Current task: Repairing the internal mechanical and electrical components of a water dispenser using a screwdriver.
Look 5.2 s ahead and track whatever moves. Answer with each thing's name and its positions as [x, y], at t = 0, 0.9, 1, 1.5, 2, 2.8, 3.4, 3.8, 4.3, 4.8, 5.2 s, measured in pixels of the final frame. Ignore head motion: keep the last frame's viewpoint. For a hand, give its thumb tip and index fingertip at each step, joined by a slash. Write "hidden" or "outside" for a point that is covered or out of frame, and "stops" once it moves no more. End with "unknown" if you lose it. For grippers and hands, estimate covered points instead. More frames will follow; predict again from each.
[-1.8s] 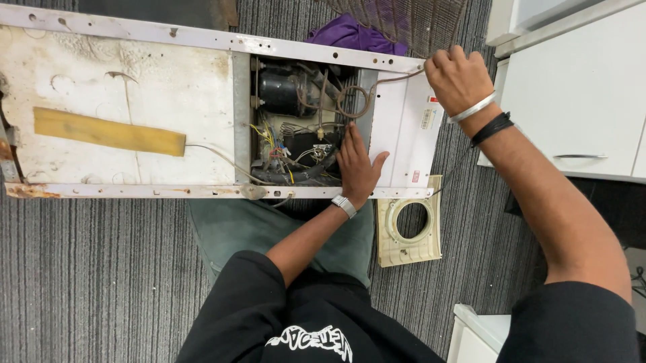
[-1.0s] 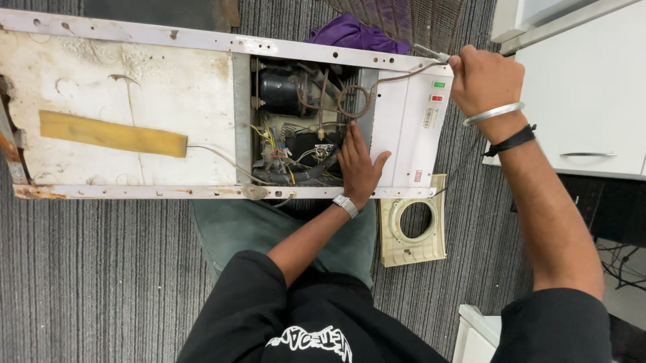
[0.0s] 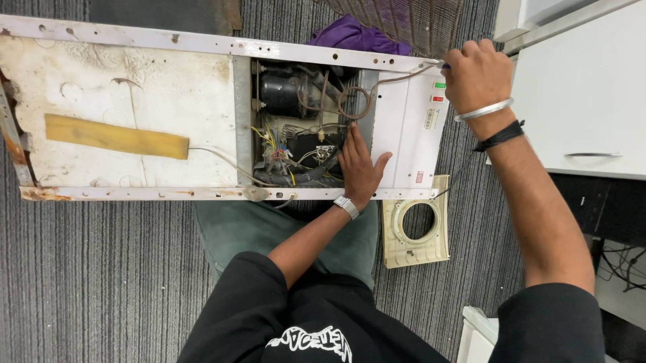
blue-handled screwdriver: [443, 66] [441, 65] [439, 63] [455, 66] [442, 132] [447, 132] [450, 132] [433, 80] [400, 53] [402, 50] [406, 46]
left hand: [392, 154]/[351, 125] [392, 153]/[351, 124] [391, 153]/[351, 123] [390, 153]/[350, 122] [389, 152]/[351, 121] [385, 148]/[352, 120] stops
right hand: [447, 73]/[453, 68] [445, 70]/[452, 68] [447, 69]/[451, 67] [465, 73]/[473, 81] [426, 138]/[428, 146] [429, 136]/[430, 144] [435, 134]/[440, 142] [439, 81]/[445, 83] [411, 67]/[419, 66] [415, 62]/[418, 64] [420, 61]/[425, 60]

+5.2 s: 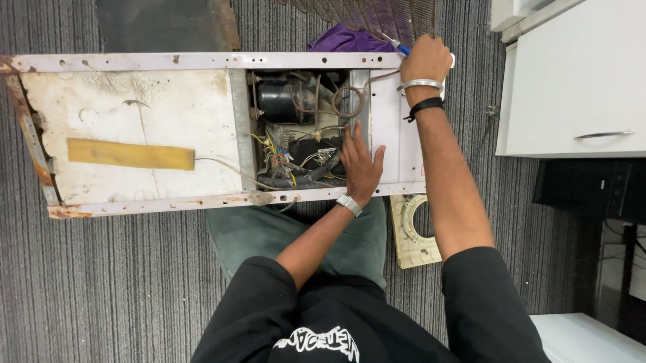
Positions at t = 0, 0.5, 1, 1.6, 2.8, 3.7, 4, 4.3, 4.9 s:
white water dispenser with yellow front: [237, 131] [237, 131] [246, 136] [240, 137] [247, 141] [248, 138] [253, 141] [249, 140] [242, 142]
blue-handled screwdriver: [398, 45] [405, 57] [433, 95] [423, 90] [436, 91] [438, 116] [443, 121] [442, 122] [439, 132]
left hand: [383, 148]/[356, 123] [381, 149]/[354, 123] [376, 147]/[351, 124] [364, 59]/[348, 54] [366, 70]/[352, 56] [365, 66]/[352, 57] [363, 73]/[352, 64] stops
right hand: [415, 57]/[419, 55] [413, 67]/[419, 68] [427, 99]/[427, 120] [417, 93]/[424, 121] [428, 91]/[432, 117] [429, 124]/[429, 141] [431, 129]/[432, 144] [431, 130]/[430, 143] [429, 136]/[428, 151]

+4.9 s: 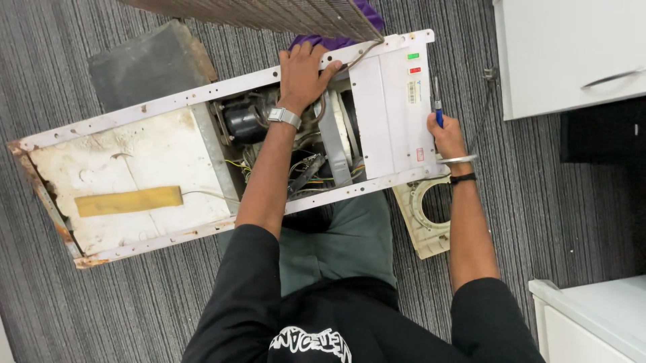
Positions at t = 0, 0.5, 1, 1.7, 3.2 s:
white water dispenser with yellow front: [234, 151] [237, 151] [246, 148] [238, 142] [282, 118]
blue-handled screwdriver: [438, 107] [436, 119] [433, 127] [415, 133] [443, 176]
left hand: [339, 61]/[326, 53] [342, 65]/[323, 56] [337, 63]/[325, 54] [340, 65]/[326, 55] [372, 55]/[340, 34]
right hand: [427, 114]/[428, 129] [426, 121]/[427, 135] [424, 129]/[422, 142] [411, 138]/[414, 146] [420, 169]/[411, 172]

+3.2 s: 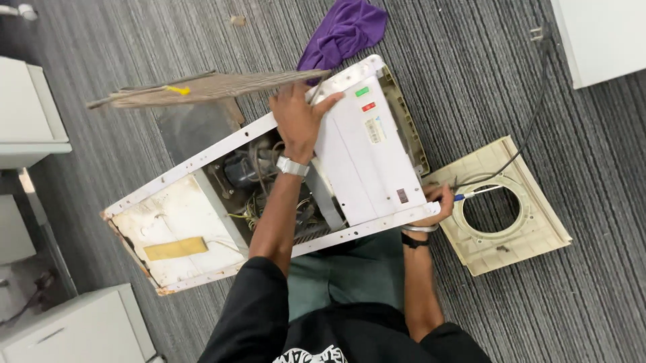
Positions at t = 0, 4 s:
white water dispenser with yellow front: [278, 176] [70, 149]
left hand: [340, 103]/[308, 93] [215, 163]/[196, 170]
right hand: [438, 193]/[431, 197] outside

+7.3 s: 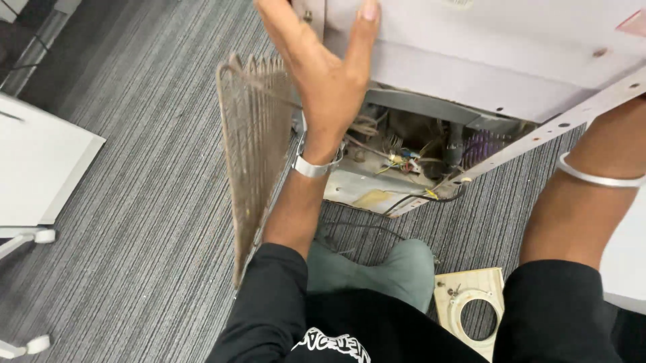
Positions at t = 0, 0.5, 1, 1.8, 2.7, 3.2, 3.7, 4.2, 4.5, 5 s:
white water dispenser with yellow front: [434, 101] [443, 47] outside outside outside outside outside outside outside outside
blue-handled screwdriver: hidden hidden outside outside [505, 81] [488, 62] [542, 49] [563, 78] [575, 64] [585, 56]
left hand: [375, 16]/outside outside outside [622, 4]/outside [389, 51]/[387, 47] [393, 25]/[396, 17] [387, 25]/[405, 10] [390, 19]/[405, 7] [401, 9]/outside [523, 27]/outside

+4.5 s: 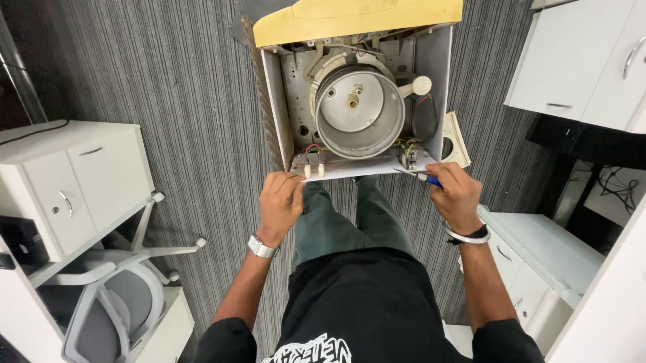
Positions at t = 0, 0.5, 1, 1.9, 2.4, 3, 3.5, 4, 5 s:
white water dispenser with yellow front: [356, 91] [359, 84] [358, 78] [358, 99] [357, 97] [357, 134] [360, 134] [351, 127] [357, 126]
blue-handled screwdriver: [422, 176] [425, 176] [414, 163] [444, 189] [421, 205] [385, 194] [382, 198] [375, 202] [381, 203]
left hand: [302, 184]/[302, 178] [377, 185]/[372, 166] [398, 136]/[405, 126] [402, 176]/[409, 170] [397, 173]/[409, 172] [392, 177]/[395, 174] [388, 179]/[389, 176] [385, 180]/[386, 177] [386, 192]/[401, 172]
right hand: [439, 176]/[431, 167] [442, 177]/[433, 163] [428, 163]/[423, 148] [429, 189]/[444, 181] [428, 200]/[416, 196] [393, 202]/[376, 199] [387, 205]/[371, 200] [383, 205]/[362, 211] [391, 201]/[370, 210]

